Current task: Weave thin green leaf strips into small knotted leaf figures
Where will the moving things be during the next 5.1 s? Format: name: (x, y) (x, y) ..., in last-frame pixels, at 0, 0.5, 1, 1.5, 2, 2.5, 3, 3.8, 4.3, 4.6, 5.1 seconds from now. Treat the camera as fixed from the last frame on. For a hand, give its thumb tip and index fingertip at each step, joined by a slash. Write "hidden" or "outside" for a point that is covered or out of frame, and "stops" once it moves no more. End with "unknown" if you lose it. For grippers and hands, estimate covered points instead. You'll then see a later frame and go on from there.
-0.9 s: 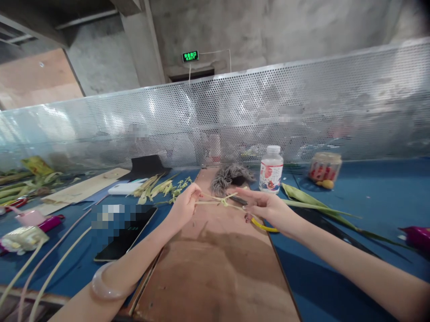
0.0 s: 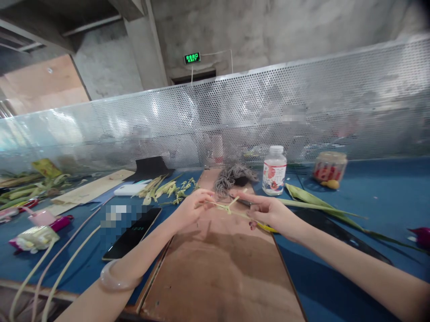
knotted pale green leaf strips: (228, 207) (228, 203) (223, 206) (229, 221) (230, 225) (229, 213) (225, 215) (232, 219) (232, 225) stops
left hand: (213, 204)/(216, 205) (212, 200)/(214, 205) (230, 217)/(232, 199) (236, 234)/(233, 224) (235, 233)/(232, 231) (230, 218)/(228, 219) (227, 219)/(223, 220) (224, 220)/(228, 204) (226, 224)/(230, 222) (226, 225)/(227, 227) (223, 224)/(228, 226)
right hand: (250, 216)/(238, 194) (248, 221)/(240, 190) (240, 229)/(237, 191) (246, 212)/(234, 214) (246, 211)/(240, 212) (239, 223)/(227, 209) (238, 227)/(225, 215) (244, 224)/(232, 221) (240, 230)/(233, 230) stops

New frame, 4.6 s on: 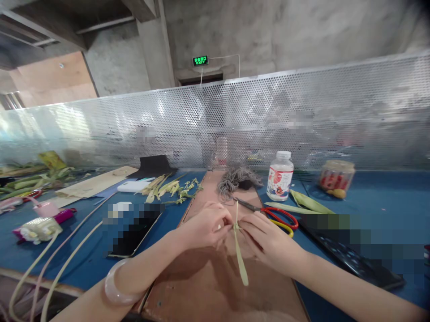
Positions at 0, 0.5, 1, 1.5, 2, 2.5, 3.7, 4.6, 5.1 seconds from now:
knotted pale green leaf strips: (236, 227) (236, 226) (238, 228) (236, 218) (236, 219) (237, 223) (235, 226) (240, 227) (241, 228)
left hand: (231, 227)/(231, 229) (229, 226)/(234, 228) (232, 231)/(237, 233) (236, 224)/(235, 228) (231, 217)/(232, 223) (230, 224)/(232, 227) (237, 231)/(232, 224) (239, 221)/(234, 218) (236, 217)/(233, 215)
right hand: (246, 234)/(238, 235) (246, 231)/(239, 234) (247, 235)/(244, 242) (246, 228)/(242, 233) (245, 225)/(238, 223) (245, 231)/(243, 231) (244, 230)/(241, 232) (243, 233)/(236, 230) (243, 231)/(240, 233)

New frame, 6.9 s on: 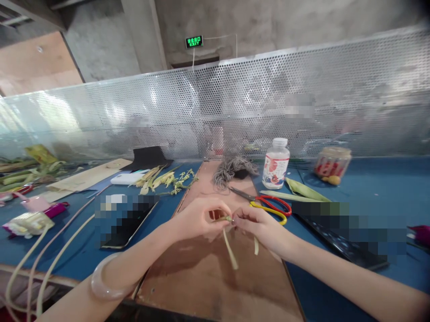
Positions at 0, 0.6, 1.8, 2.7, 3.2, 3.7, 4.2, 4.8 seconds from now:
left hand: (229, 223)/(231, 218) (225, 213)/(230, 213) (222, 218)/(225, 217) (231, 225)/(227, 215) (230, 223)/(230, 211) (233, 234)/(239, 203) (233, 232)/(237, 202) (229, 213)/(226, 212)
right hand: (233, 220)/(237, 227) (232, 217)/(239, 225) (233, 219)/(237, 225) (233, 220)/(236, 227) (232, 220)/(229, 216) (233, 215)/(238, 224) (234, 212)/(235, 219) (238, 219)/(234, 223)

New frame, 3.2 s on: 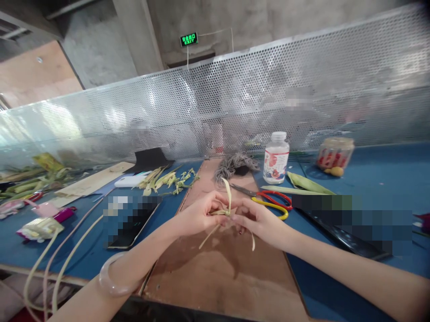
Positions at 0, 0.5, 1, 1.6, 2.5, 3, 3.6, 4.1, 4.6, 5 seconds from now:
knotted pale green leaf strips: (228, 213) (233, 220) (231, 219) (229, 209) (229, 212) (231, 207) (232, 208) (230, 213) (233, 208) (229, 208)
left hand: (230, 219)/(229, 208) (233, 230)/(238, 199) (233, 228)/(236, 199) (227, 210)/(225, 209) (225, 210)/(228, 211) (225, 204)/(224, 206) (228, 217)/(230, 217) (227, 209)/(228, 218) (227, 204)/(233, 213) (226, 201)/(228, 208)
right hand: (231, 217)/(229, 212) (232, 212)/(238, 220) (232, 208)/(235, 215) (237, 215)/(233, 220) (243, 220)/(238, 224) (244, 215)/(235, 215) (244, 215)/(237, 217) (235, 221)/(233, 225) (240, 216)/(237, 218) (232, 212)/(231, 221)

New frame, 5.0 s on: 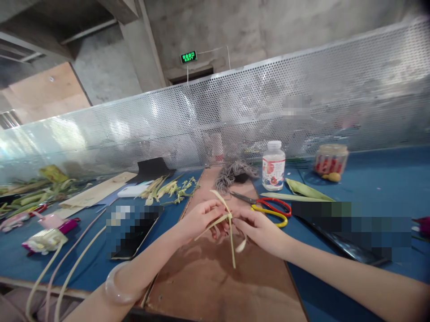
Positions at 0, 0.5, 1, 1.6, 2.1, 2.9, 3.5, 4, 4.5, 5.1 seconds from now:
knotted pale green leaf strips: (229, 216) (231, 221) (228, 223) (207, 197) (209, 198) (217, 215) (218, 214) (224, 214) (227, 216) (223, 210)
left hand: (227, 209)/(229, 216) (230, 216)/(229, 218) (232, 216)/(231, 219) (206, 190)/(206, 196) (210, 195)/(211, 201) (218, 205)/(217, 215) (222, 209)/(220, 216) (229, 217)/(228, 219) (226, 211)/(229, 217) (221, 208)/(224, 207)
right hand: (232, 220)/(232, 229) (238, 229)/(235, 239) (237, 232)/(234, 237) outside (208, 260)/(196, 244) (223, 229)/(226, 238) (228, 213)/(224, 211) (225, 203)/(229, 211) (232, 199)/(228, 201) (232, 212)/(225, 213)

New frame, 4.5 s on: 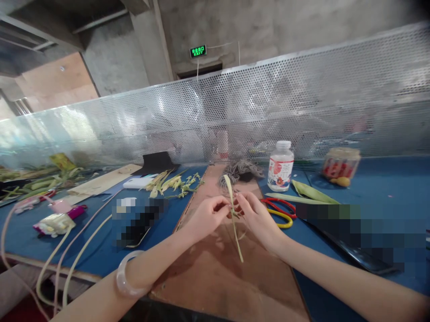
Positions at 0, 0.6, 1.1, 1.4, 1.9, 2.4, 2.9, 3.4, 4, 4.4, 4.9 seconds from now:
knotted pale green leaf strips: (232, 212) (229, 206) (228, 207) (229, 205) (233, 204) (233, 202) (229, 205) (231, 206) (230, 207) (227, 205) (227, 205)
left hand: (232, 207)/(234, 213) (227, 204)/(230, 204) (224, 210)/(229, 205) (225, 208)/(228, 202) (228, 207)/(230, 207) (229, 207)/(227, 211) (224, 199)/(225, 202) (230, 206)/(230, 207) (233, 213)/(229, 211) (230, 209)/(227, 207) (231, 211)/(224, 210)
right hand: (239, 196)/(233, 198) (237, 208)/(229, 210) (239, 215)/(232, 214) (239, 214)/(232, 213) (240, 210)/(231, 207) (240, 208)/(231, 205) (238, 209)/(228, 206) (239, 209)/(229, 204) (238, 207)/(229, 202) (239, 214)/(231, 214) (228, 225)/(227, 222)

